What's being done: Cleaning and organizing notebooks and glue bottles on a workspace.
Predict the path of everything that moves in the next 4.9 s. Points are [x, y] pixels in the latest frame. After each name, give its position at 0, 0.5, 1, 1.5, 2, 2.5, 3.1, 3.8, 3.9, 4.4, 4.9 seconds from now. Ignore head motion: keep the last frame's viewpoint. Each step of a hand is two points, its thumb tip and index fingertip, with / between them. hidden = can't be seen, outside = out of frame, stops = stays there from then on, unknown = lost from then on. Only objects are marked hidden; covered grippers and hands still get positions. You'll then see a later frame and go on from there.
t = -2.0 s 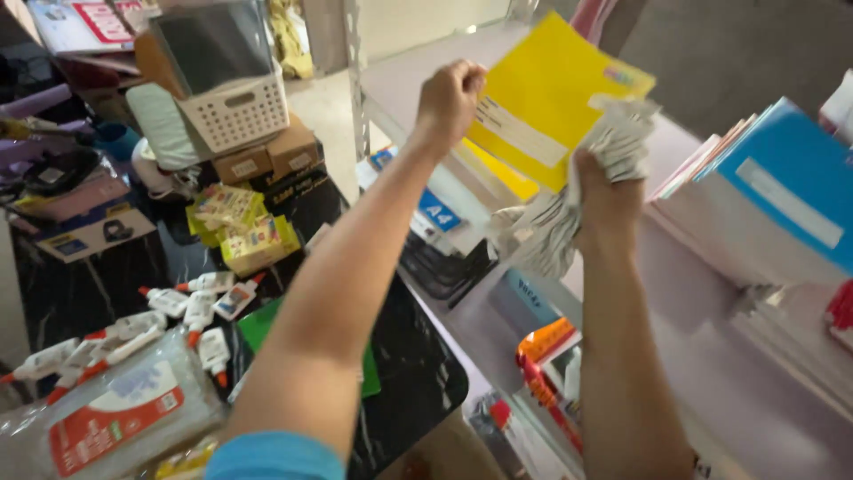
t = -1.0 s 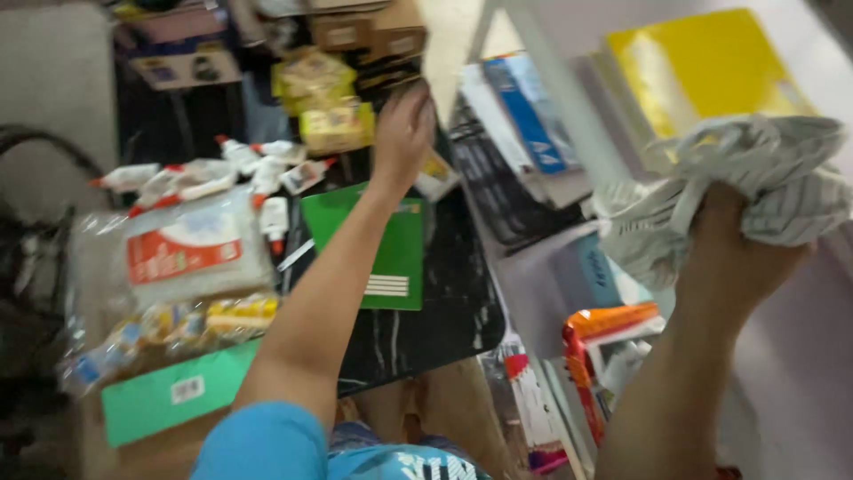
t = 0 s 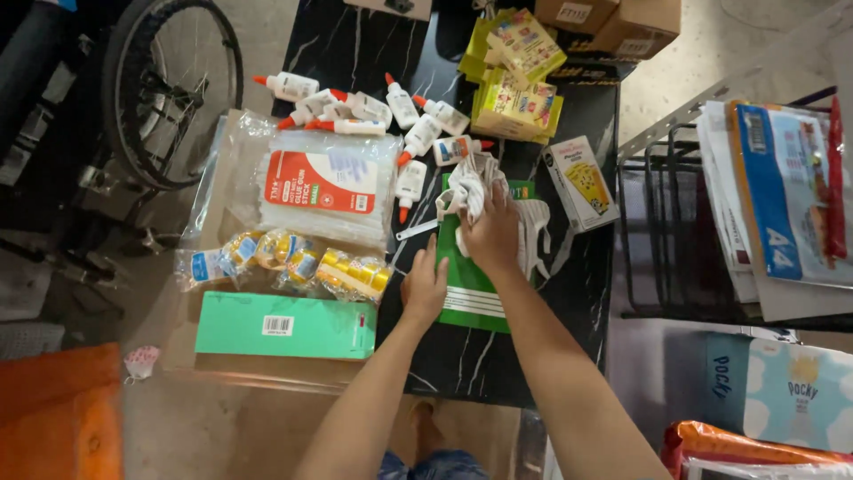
white striped cloth: [490, 203] [483, 212] [513, 217] [484, 232] [511, 218] [545, 295] [622, 293] [525, 264] [483, 268] [515, 229] [514, 209]
green notebook: [473, 260] [472, 261] [475, 258] [471, 259] [469, 257] [479, 261] [575, 257] [477, 254] [482, 244] [473, 254] [475, 251]
left hand: [445, 262]/[434, 235] [446, 263]/[436, 235] [444, 262]/[433, 234] [441, 264]/[438, 252] [445, 264]/[438, 238] [448, 267]/[440, 241] [518, 258]/[508, 224] [451, 246]/[435, 229] [448, 248]/[437, 226] stops
right hand: [462, 210]/[488, 183] [455, 219]/[484, 193] [492, 233]/[520, 207] [464, 246]/[487, 211] [487, 228]/[511, 201] [517, 297]/[552, 281] [617, 283]/[615, 287] [521, 293]/[519, 280] [471, 299]/[500, 255] [480, 235]/[510, 203] [481, 212]/[504, 186]

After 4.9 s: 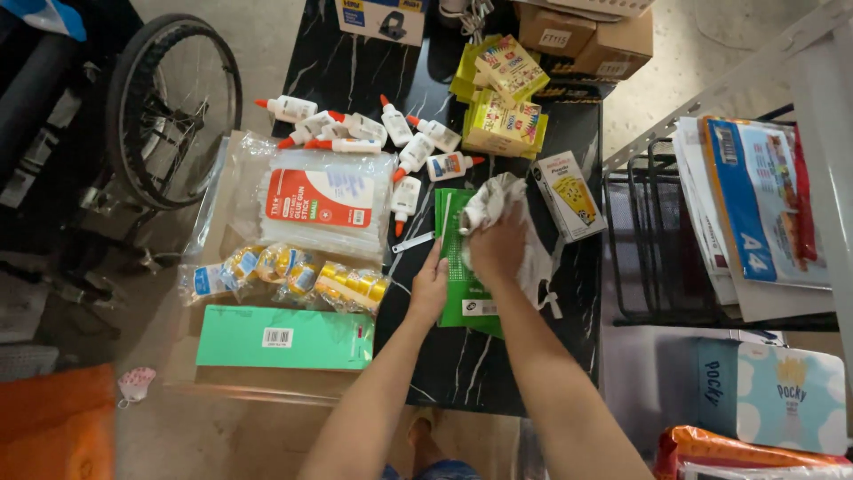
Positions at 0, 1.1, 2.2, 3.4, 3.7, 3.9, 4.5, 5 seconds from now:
white striped cloth: [507, 220] [482, 265] [500, 265] [487, 276] [522, 237] [536, 264] outside outside
green notebook: [471, 259] [487, 251] [479, 254] [494, 261] [492, 275] [496, 274] outside outside
left hand: [446, 260]/[439, 236] [441, 261]/[437, 241] [437, 263]/[435, 243] [463, 283]/[454, 268] [466, 284]/[451, 273] [472, 278]/[459, 263] outside outside
right hand: [476, 224]/[497, 199] [463, 265]/[483, 235] [468, 269]/[490, 241] [458, 283]/[489, 254] [495, 240]/[526, 215] [516, 274]/[533, 265] outside outside

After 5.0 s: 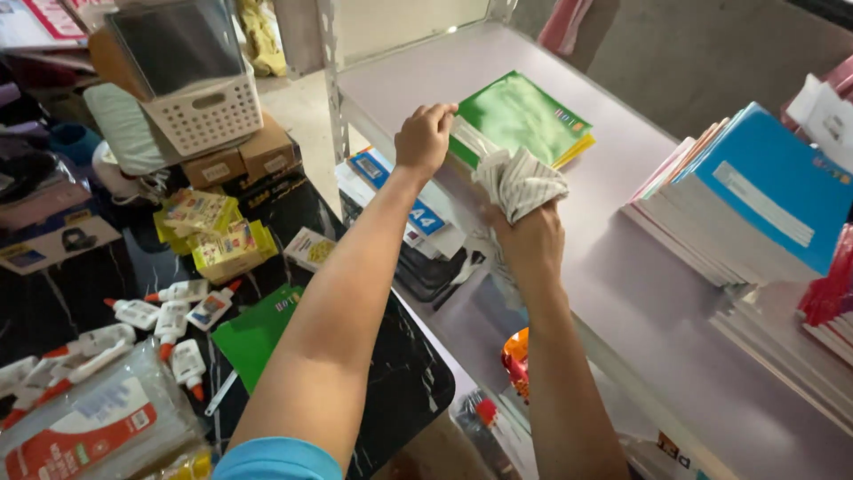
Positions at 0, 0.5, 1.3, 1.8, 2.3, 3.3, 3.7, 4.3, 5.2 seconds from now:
white striped cloth: [517, 189] [555, 198] [270, 313] [300, 340] [283, 283] [293, 343] [292, 324] [300, 332] [290, 299]
green notebook: [517, 123] [529, 109] stops
green notebook: [260, 336] [260, 336] [266, 363] [257, 357] [246, 363] [254, 351] stops
left hand: [449, 115]/[454, 110] [305, 208]/[297, 193] [283, 385]/[263, 376] [282, 386]/[260, 371] [280, 384]/[256, 372] [282, 392]/[250, 375] [276, 386]/[250, 374] stops
right hand: [488, 209]/[514, 185] [527, 205]/[539, 194] [260, 344]/[267, 324] [296, 380]/[302, 345] [282, 273]/[295, 294] [259, 360]/[258, 332] [268, 344]/[270, 317] [275, 357]/[277, 328] [261, 319]/[259, 297]

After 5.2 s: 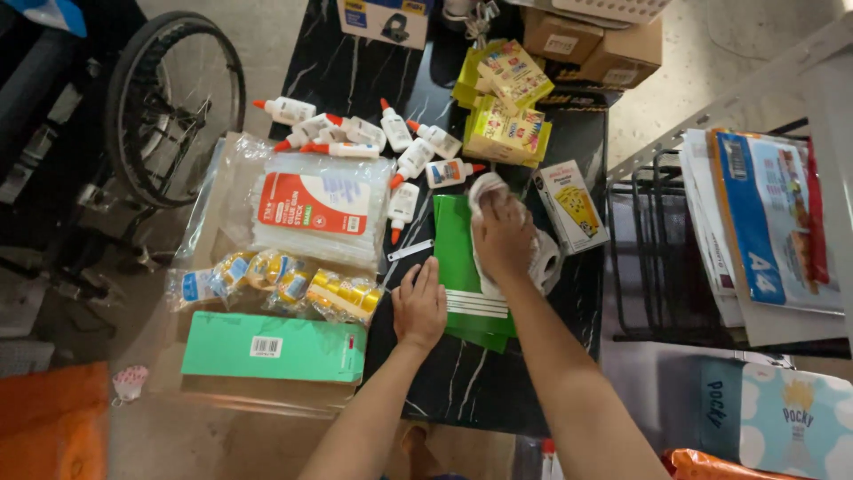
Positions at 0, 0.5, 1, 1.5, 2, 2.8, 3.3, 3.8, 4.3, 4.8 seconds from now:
white striped cloth: [507, 227] [496, 229] [494, 259] [514, 315] [552, 347] [508, 278] [490, 269] [473, 253] [473, 253] [495, 275]
green notebook: [473, 269] [472, 266] [467, 268] [481, 272] [537, 264] [460, 275] stops
left hand: [443, 288]/[434, 260] [442, 287]/[432, 259] [440, 290]/[433, 261] [444, 291]/[436, 261] [483, 280]/[481, 242] [452, 290]/[458, 286] [453, 293]/[456, 289] [451, 296]/[454, 285] stops
right hand: [470, 224]/[481, 202] [463, 226]/[473, 209] [470, 265]/[482, 239] [483, 306]/[496, 289] [585, 295]/[580, 293] [492, 268]/[511, 236] [469, 251]/[482, 221] [444, 259]/[454, 229] [438, 257]/[452, 226] [466, 271]/[482, 241]

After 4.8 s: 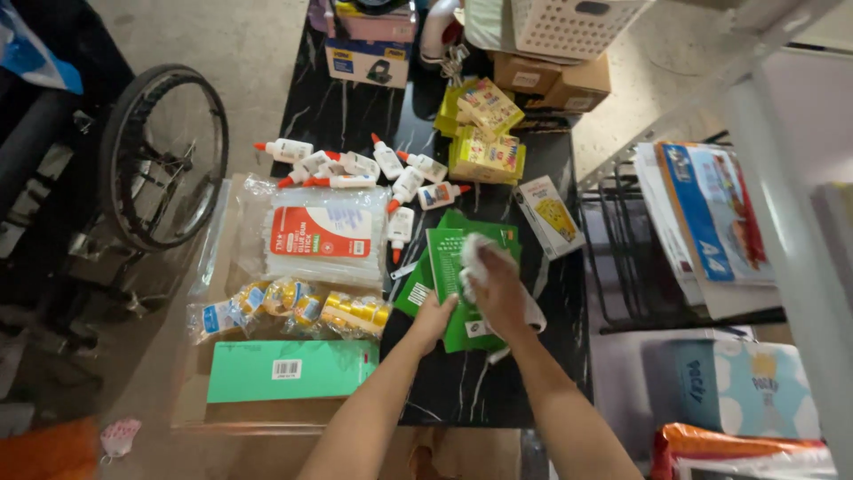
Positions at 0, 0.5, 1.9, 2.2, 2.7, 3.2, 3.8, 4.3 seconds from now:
white striped cloth: [496, 277] [505, 323] outside [704, 253] [512, 286] [499, 263] [498, 251] [507, 261]
green notebook: [467, 287] [512, 257] outside stops
green notebook: [417, 284] [417, 284] [417, 284] [417, 284] [478, 282] [477, 292] [470, 288] [476, 291]
left hand: [457, 300]/[457, 291] [489, 270]/[525, 304] [845, 147]/[851, 110] [502, 222]/[500, 208] [455, 298]/[431, 271] [448, 297]/[444, 277] stops
right hand: [470, 277]/[481, 249] [504, 307]/[511, 290] outside [672, 272]/[732, 236] [497, 288]/[503, 266] [460, 278]/[474, 250] [465, 259]/[475, 232] [477, 259]/[486, 238]

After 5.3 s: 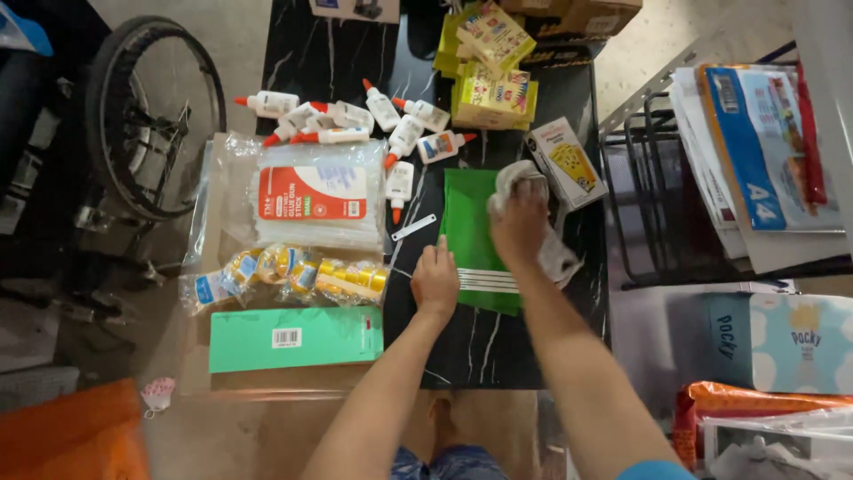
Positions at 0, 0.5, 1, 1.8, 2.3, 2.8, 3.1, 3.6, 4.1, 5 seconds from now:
white striped cloth: [529, 213] [532, 216] [514, 242] [523, 256] [556, 304] [506, 265] [494, 258] [495, 224] [505, 212] [509, 208]
green notebook: [481, 245] [485, 251] [480, 249] [486, 253] [537, 221] [504, 224] [473, 255] [475, 244] [477, 234] [478, 235]
left hand: [451, 255]/[442, 236] [452, 252]/[444, 240] [448, 248]/[440, 242] [454, 249]/[446, 236] [477, 226]/[480, 198] [481, 224]/[510, 238] [454, 246]/[464, 242] [459, 250]/[460, 240] [450, 244]/[460, 246] [440, 244]/[456, 244]
right hand: [491, 201]/[510, 176] [492, 213]/[505, 195] [478, 241]/[493, 213] [482, 251]/[506, 223] [586, 262]/[565, 269] [488, 283]/[494, 265] [476, 259]/[497, 218] [475, 225]/[480, 187] [482, 209]/[500, 179] [484, 209]/[494, 185]

